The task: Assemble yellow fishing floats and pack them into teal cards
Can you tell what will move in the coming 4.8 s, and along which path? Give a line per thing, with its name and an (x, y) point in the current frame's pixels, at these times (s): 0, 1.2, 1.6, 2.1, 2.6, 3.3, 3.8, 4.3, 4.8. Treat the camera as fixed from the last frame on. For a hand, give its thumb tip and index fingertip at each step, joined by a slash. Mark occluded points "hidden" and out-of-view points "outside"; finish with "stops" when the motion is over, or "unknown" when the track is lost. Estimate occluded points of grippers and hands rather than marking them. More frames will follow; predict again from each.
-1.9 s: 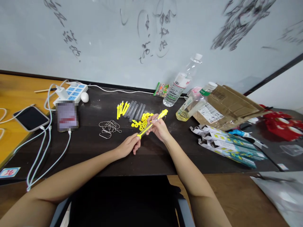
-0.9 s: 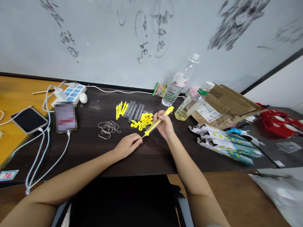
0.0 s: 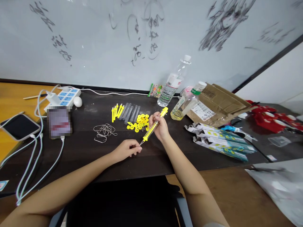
assembled yellow and clear tube float: (155, 125) (158, 127) (155, 127) (156, 128) (142, 130) (137, 130) (134, 126) (135, 130) (129, 129)
left hand: (141, 148)/(139, 152) (143, 155)/(145, 157) (143, 158)/(145, 160) (143, 159)/(145, 161) (139, 144)/(140, 139) (135, 138)/(134, 137) (131, 134)/(132, 129) (133, 138)/(135, 130) (132, 136)/(129, 132)
right hand: (154, 117)/(155, 119) (160, 113)/(161, 118) (156, 115)/(157, 119) (156, 116)/(158, 119) (142, 124)/(142, 125) (140, 125)/(132, 122) (150, 129)/(147, 117) unknown

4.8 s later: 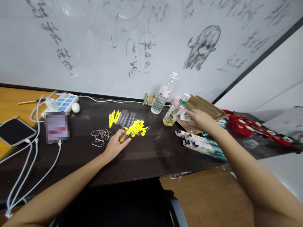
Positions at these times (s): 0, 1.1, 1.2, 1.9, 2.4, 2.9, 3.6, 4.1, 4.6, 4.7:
assembled yellow and clear tube float: (128, 133) (127, 135) (127, 137) (133, 144) (129, 146) (127, 138) (129, 140) (131, 142) (133, 141) hidden
long teal and white box: hidden (150, 143) (151, 142) (157, 143) (153, 146) (151, 145) (150, 147) stops
left hand: (130, 139)/(127, 135) (131, 139)/(128, 138) (132, 141)/(128, 140) (132, 150)/(134, 141) (128, 150)/(132, 143) (125, 135)/(125, 130) (131, 143)/(131, 139) (131, 141)/(129, 143) stops

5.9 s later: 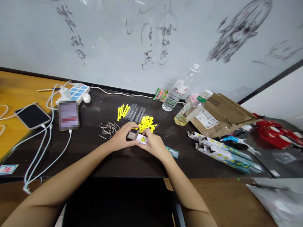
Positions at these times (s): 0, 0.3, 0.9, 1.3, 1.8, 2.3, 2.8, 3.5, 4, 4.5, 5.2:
long teal and white box: (156, 146) (157, 146) (155, 144) (141, 134) (137, 130) (135, 131) stops
left hand: (138, 142)/(140, 130) (137, 142)/(140, 132) (136, 135)/(137, 134) (133, 128)/(129, 126) (126, 121)/(122, 112) (122, 118)/(128, 117) (125, 120)/(124, 114) (127, 123)/(131, 123) (123, 119)/(130, 122) (125, 120)/(132, 120) (123, 118)/(121, 110)
right hand: (138, 144)/(142, 136) (142, 145)/(143, 137) (140, 143)/(139, 132) (135, 137)/(135, 124) (139, 138)/(137, 126) (137, 139)/(135, 127) (137, 139)/(135, 127) (137, 140)/(135, 127) (137, 140)/(134, 127) (137, 140)/(135, 128) (141, 134)/(138, 128)

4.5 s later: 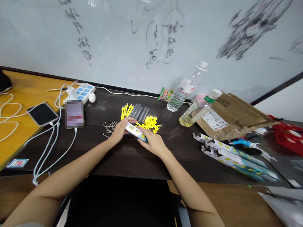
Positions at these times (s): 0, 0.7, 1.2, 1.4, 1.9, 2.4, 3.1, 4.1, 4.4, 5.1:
long teal and white box: (138, 133) (137, 131) (130, 130) (131, 129) (142, 119) (145, 116) (170, 112) stops
left hand: (128, 119)/(135, 120) (126, 117)/(125, 109) (118, 112)/(117, 109) (120, 113)/(117, 106) (142, 144)/(139, 120) (142, 144)/(140, 120) (140, 139)/(144, 125) (126, 123)/(128, 122) (122, 114)/(122, 115) (121, 108)/(121, 102)
right hand: (140, 140)/(138, 127) (144, 134)/(141, 128) (140, 136)/(136, 135) (139, 136)/(135, 134) (144, 129)/(140, 128) (148, 126)/(144, 124) (170, 120)/(174, 120) (168, 119)/(168, 115) (160, 121)/(158, 119) (164, 121)/(161, 119)

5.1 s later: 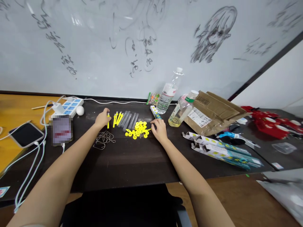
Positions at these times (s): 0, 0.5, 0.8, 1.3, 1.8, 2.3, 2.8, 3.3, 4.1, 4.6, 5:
yellow plastic rod: (108, 121) (118, 133) (123, 138) (116, 124) (124, 130) (125, 137) (127, 135) (127, 135) (127, 139) (127, 140) (126, 135)
yellow plastic ring cap: hidden hidden hidden hidden hidden hidden (136, 133) (136, 133) (134, 138) (131, 140) (128, 135)
left hand: (110, 118)/(110, 112) (118, 131)/(122, 127) (122, 134)/(126, 132) (116, 128)/(121, 122) (123, 134)/(125, 130) (126, 138)/(127, 137) (126, 138)/(128, 137) (126, 138)/(128, 137) (128, 141)/(130, 141) (129, 143)/(131, 140) (126, 134)/(127, 135)
right hand: (153, 125)/(150, 124) (153, 125)/(150, 125) (151, 126)/(148, 125) (136, 137)/(133, 136) (134, 139)/(135, 136) (134, 141)/(136, 137) (135, 134)/(135, 133) (135, 136)/(137, 132) (134, 141)/(133, 137) (131, 143)/(131, 138) (135, 141)/(132, 132)

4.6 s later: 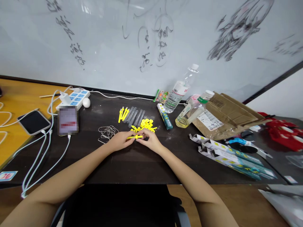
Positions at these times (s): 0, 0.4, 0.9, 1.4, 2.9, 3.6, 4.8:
yellow plastic rod: (135, 137) (134, 132) (115, 117) (117, 118) (133, 134) (126, 140) (125, 140)
yellow plastic ring cap: (136, 137) (134, 132) hidden hidden (135, 133) (124, 142) (123, 142)
thin metal hook: hidden hidden hidden hidden (138, 132) (137, 141) (135, 139)
left hand: (134, 140)/(137, 137) (132, 130)/(133, 132) (116, 117)/(119, 119) (117, 120)/(120, 121) (135, 135)/(135, 137) (134, 129)/(132, 131) (134, 131)/(134, 134)
right hand: (137, 140)/(137, 135) (141, 138)/(138, 129) (127, 142)/(125, 139) (117, 138)/(116, 135) (138, 132)/(139, 132) (137, 133)/(140, 134) (135, 135)/(138, 136)

